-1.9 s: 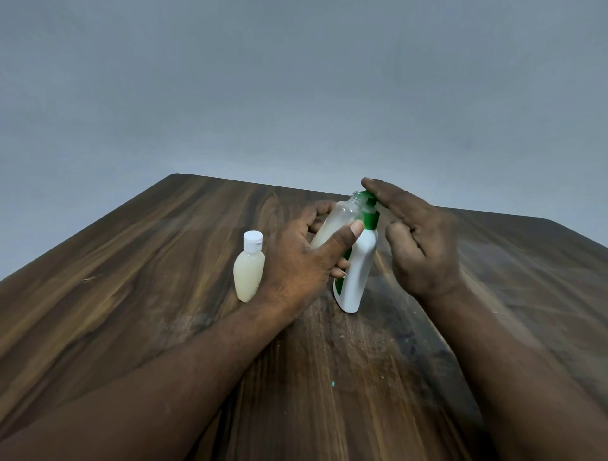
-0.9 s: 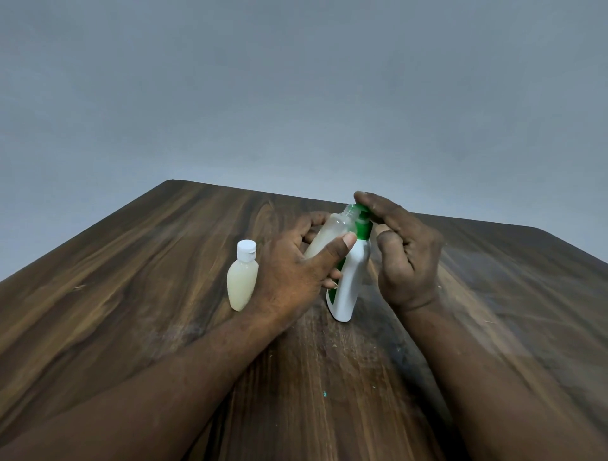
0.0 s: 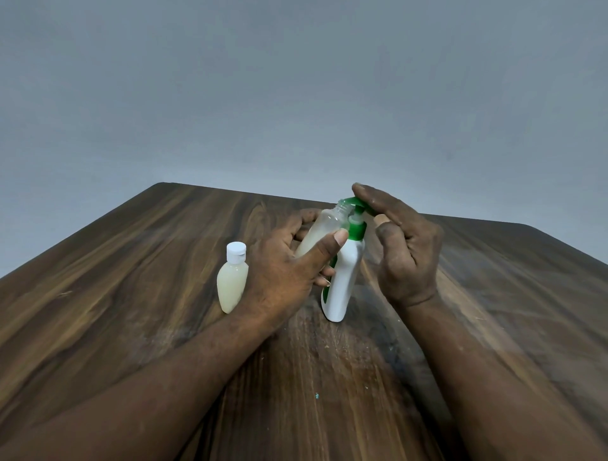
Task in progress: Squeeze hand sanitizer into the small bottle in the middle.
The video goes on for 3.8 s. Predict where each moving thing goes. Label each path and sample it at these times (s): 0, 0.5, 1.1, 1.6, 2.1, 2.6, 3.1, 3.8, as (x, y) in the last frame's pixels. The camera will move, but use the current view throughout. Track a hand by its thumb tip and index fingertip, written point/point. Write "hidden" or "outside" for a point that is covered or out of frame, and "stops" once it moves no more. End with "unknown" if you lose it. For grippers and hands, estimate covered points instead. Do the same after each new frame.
left hand: (341, 231)/(327, 217) (326, 222)/(318, 208) (331, 225)/(321, 222) (340, 234)/(319, 222) (338, 226)/(315, 214) (339, 225)/(313, 212) (339, 227)/(315, 215) (340, 227)/(318, 216)
right hand: (389, 220)/(369, 190) (385, 222)/(363, 197) (384, 224)/(361, 199) (382, 224)/(360, 199) stops

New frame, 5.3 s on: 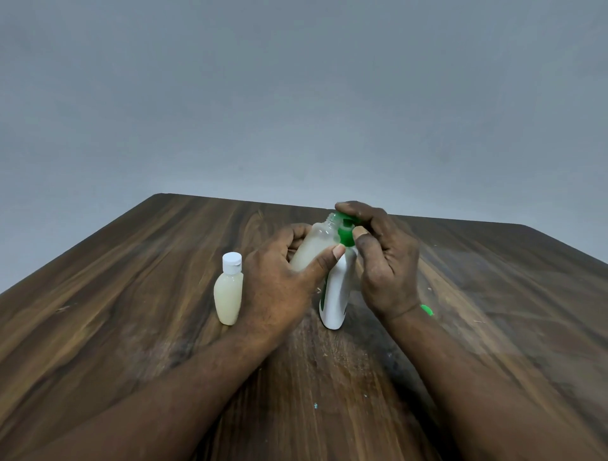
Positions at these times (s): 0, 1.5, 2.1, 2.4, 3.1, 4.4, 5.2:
left hand: (338, 241)/(314, 227) (338, 236)/(315, 222) (336, 238)/(313, 224) (336, 242)/(315, 229) (329, 232)/(316, 224) stops

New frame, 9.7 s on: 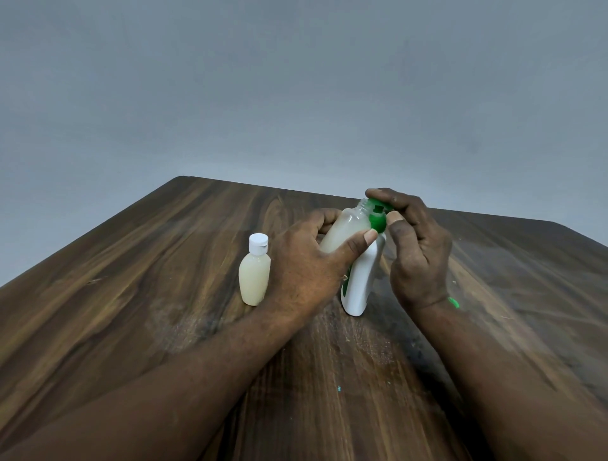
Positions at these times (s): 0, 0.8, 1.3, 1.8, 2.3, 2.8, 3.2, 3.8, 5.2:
right hand: (398, 218)/(379, 196) (406, 216)/(383, 190) (410, 222)/(386, 193) (407, 224)/(382, 197) (409, 220)/(385, 192) (406, 222)/(386, 191) (402, 223)/(387, 189) stops

